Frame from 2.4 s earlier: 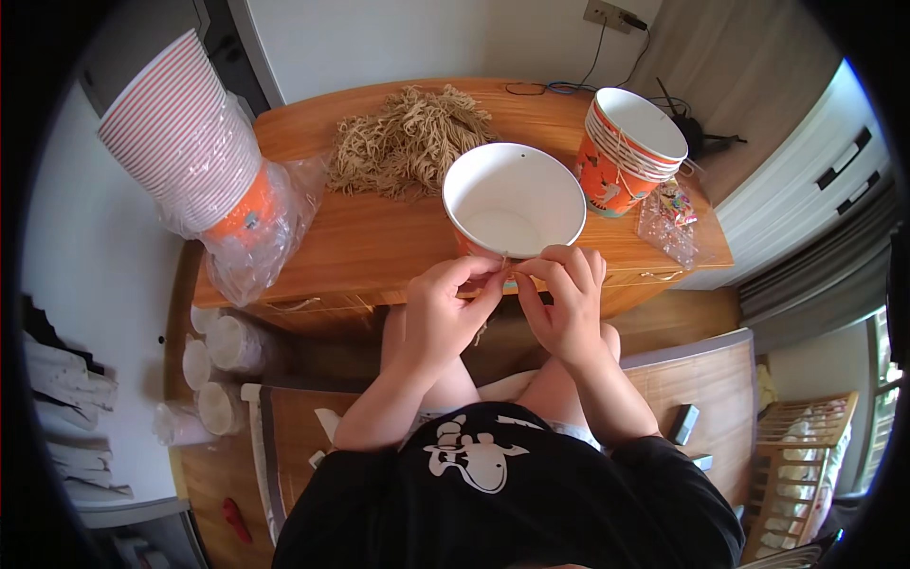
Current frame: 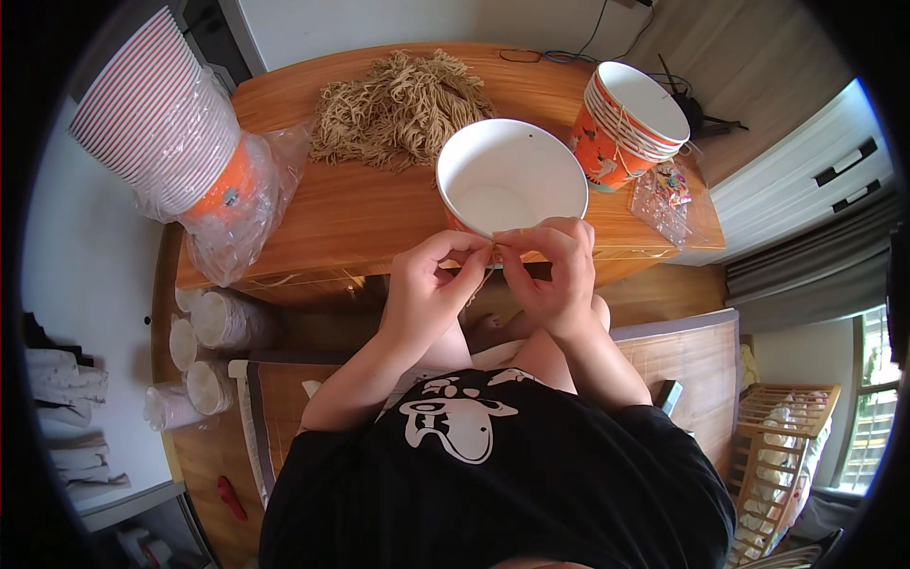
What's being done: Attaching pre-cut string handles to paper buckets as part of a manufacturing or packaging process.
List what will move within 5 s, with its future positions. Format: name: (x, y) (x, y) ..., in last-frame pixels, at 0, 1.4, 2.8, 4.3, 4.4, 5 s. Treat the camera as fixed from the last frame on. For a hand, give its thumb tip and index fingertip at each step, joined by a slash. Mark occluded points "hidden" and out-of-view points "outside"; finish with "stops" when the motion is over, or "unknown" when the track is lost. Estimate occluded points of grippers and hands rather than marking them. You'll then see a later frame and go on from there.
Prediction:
tan string handle: (491, 266) (490, 270) (494, 262) (508, 256) (509, 257) (521, 257)
left hand: (482, 257)/(486, 247) (479, 259)/(480, 248) (487, 254)/(500, 233) (497, 245)/(506, 226) (497, 244)/(506, 225) (504, 242)/(510, 233)
right hand: (505, 247)/(516, 228) (497, 250)/(503, 234) (495, 264)/(513, 248) (509, 268)/(521, 241) (504, 262)/(518, 237) (533, 248)/(540, 236)

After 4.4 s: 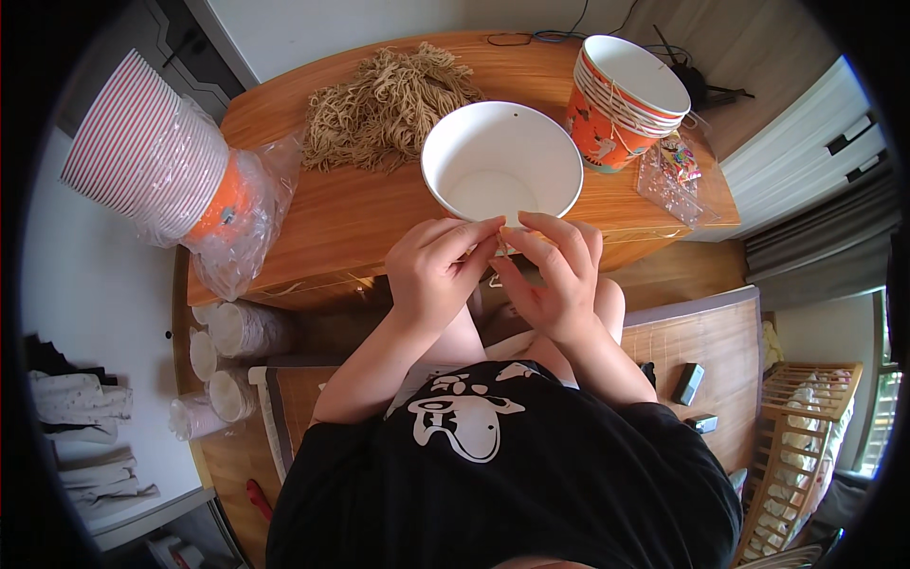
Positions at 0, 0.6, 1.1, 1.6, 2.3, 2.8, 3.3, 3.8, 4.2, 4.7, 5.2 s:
orange paper bucket with white interior: (502, 169) (503, 171) (503, 170) (506, 170) (508, 166) (505, 168) (518, 195) (486, 276) (508, 176) stops
tan string handle: (502, 252) (515, 251) (511, 247) (519, 251) (520, 257) (523, 265) (561, 272) (550, 240) (513, 170) (484, 172) (494, 168)
left hand: (491, 239)/(496, 219) (496, 237)/(501, 227) (502, 239)/(504, 227) (506, 232)/(509, 222) (509, 238)/(518, 223) (491, 232)/(495, 219) (483, 242)/(459, 225) (375, 192)/(398, 188) (430, 257)/(453, 255) (414, 241)/(436, 236) (420, 239)/(459, 246)
right hand: (498, 258)/(508, 232) (527, 241)/(532, 228) (522, 242)/(525, 223) (532, 239)/(534, 232) (519, 266)/(524, 255) (532, 295)/(532, 295) (654, 336)/(637, 339) (633, 275)/(601, 291) (519, 275)/(501, 276) (465, 263)/(454, 264) (448, 261)/(447, 266)

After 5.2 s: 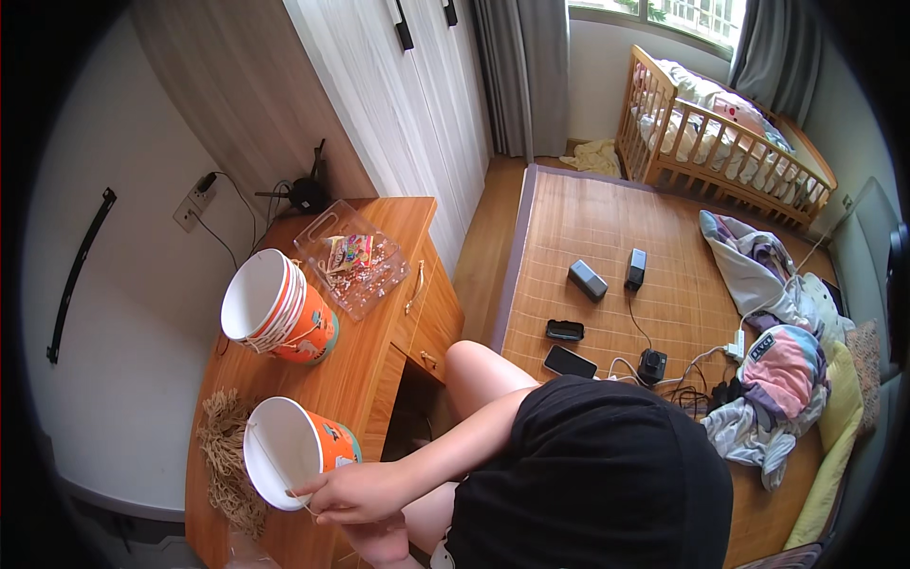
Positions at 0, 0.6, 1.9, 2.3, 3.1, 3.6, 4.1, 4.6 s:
tan string handle: (279, 468) hidden (308, 465) (313, 459) (301, 457) (282, 452) (281, 450) (275, 443)
left hand: (329, 514)/(342, 494) (287, 547)/(303, 554) (351, 507)/(355, 490) (369, 503)/(365, 501) (348, 483)/(348, 489) (342, 488)/(344, 493) (340, 483)/(344, 490) (341, 484)/(338, 482)
right hand: (324, 527)/(334, 523) (350, 503)/(350, 497) (358, 490)/(342, 488) (364, 491)/(356, 489) (325, 471)/(315, 468) (315, 469)/(305, 470) (318, 467)/(312, 472) (319, 471)/(322, 465)

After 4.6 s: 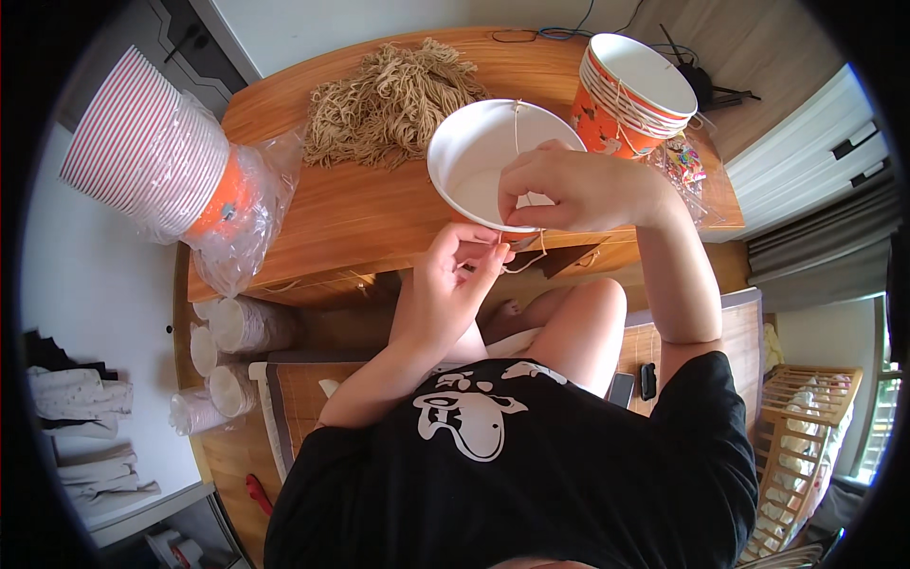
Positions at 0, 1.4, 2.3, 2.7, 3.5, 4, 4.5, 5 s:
orange paper bucket with white interior: (495, 166) (515, 171) stops
tan string handle: (518, 149) (532, 200) (533, 203) (532, 196) (525, 167) (527, 187) stops
right hand: (519, 223)/(520, 221) (515, 295)/(517, 283) (525, 256)/(513, 242) (531, 258)/(523, 243) (508, 246)/(507, 230) (507, 254)/(510, 240) (511, 248)/(516, 234) (508, 249)/(520, 234)

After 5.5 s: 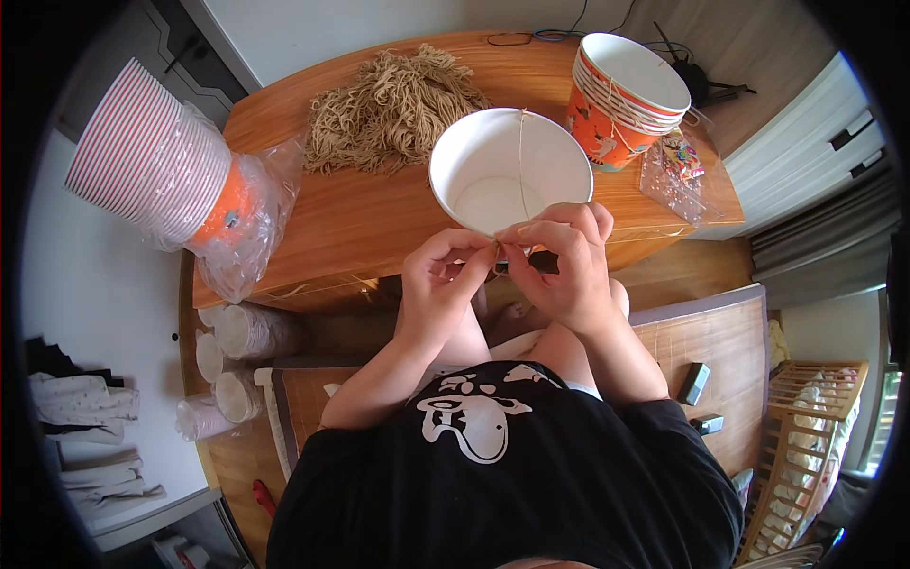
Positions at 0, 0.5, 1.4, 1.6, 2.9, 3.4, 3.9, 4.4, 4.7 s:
orange paper bucket with white interior: (510, 175) (510, 175) (513, 176) (511, 175) (514, 171) (516, 173) (515, 163) (696, 20) (663, 69)
tan string handle: (520, 186) (519, 186) (516, 180) (517, 180) (522, 185) (581, 186) (565, 184) hidden hidden
left hand: (487, 255)/(490, 244) (487, 263)/(492, 246) (505, 245)/(503, 235) (505, 242)/(503, 235) (508, 247)/(512, 235) (485, 235)/(483, 236) (479, 216)/(475, 202) (618, 10)/(612, 3) (617, 27)/(607, 25)
right hand: (511, 246)/(518, 231) (512, 248)/(520, 231) (541, 243)/(556, 224) (538, 261)/(569, 226) (532, 263)/(547, 249) (599, 203)/(609, 181) (557, 283)/(564, 214) (567, 318)/(577, 298) (573, 316)/(577, 303)

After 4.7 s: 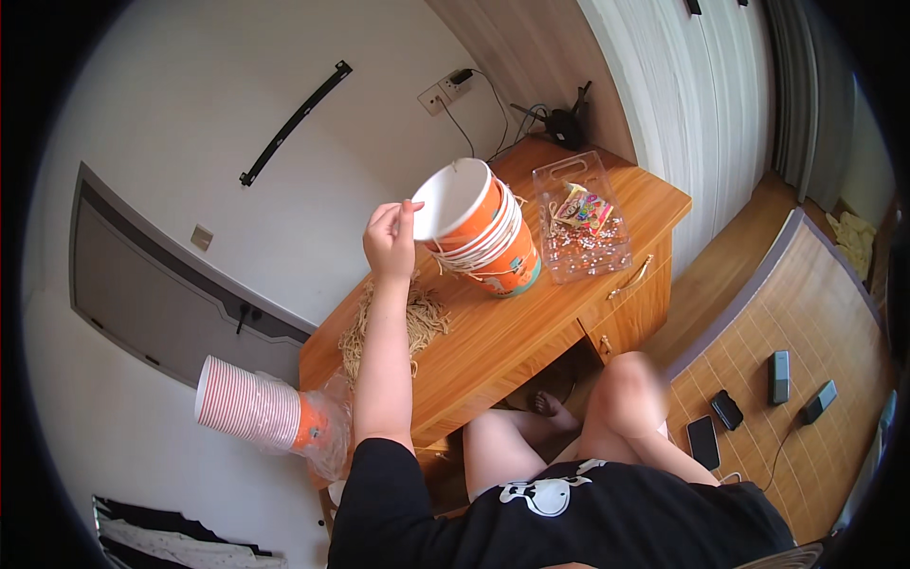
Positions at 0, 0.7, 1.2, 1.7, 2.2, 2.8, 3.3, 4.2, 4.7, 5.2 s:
orange paper bucket with white interior: hidden hidden (213, 377) (207, 368) (245, 373) (410, 359) stops
tan string handle: hidden hidden hidden hidden (405, 358) (465, 472) (452, 461) (456, 464) (509, 488) (514, 490)
left hand: (417, 206)/(419, 205) (469, 224)/(427, 190) (211, 379)/(197, 376) (208, 374)/(207, 382) (250, 420)/(239, 421) (433, 406)/(413, 392) (451, 451)/(469, 476) (445, 454)/(458, 462) (519, 491)/(512, 512) (522, 497)/(525, 518)
right hand: (604, 404)/(605, 390) (606, 404)/(609, 391) (595, 407)/(591, 396) (420, 353)/(418, 336) (407, 356)/(414, 358) (463, 480)/(481, 466) (441, 478)/(453, 450) (686, 439)/(707, 432) (572, 488)/(569, 462) (532, 504)/(526, 496)

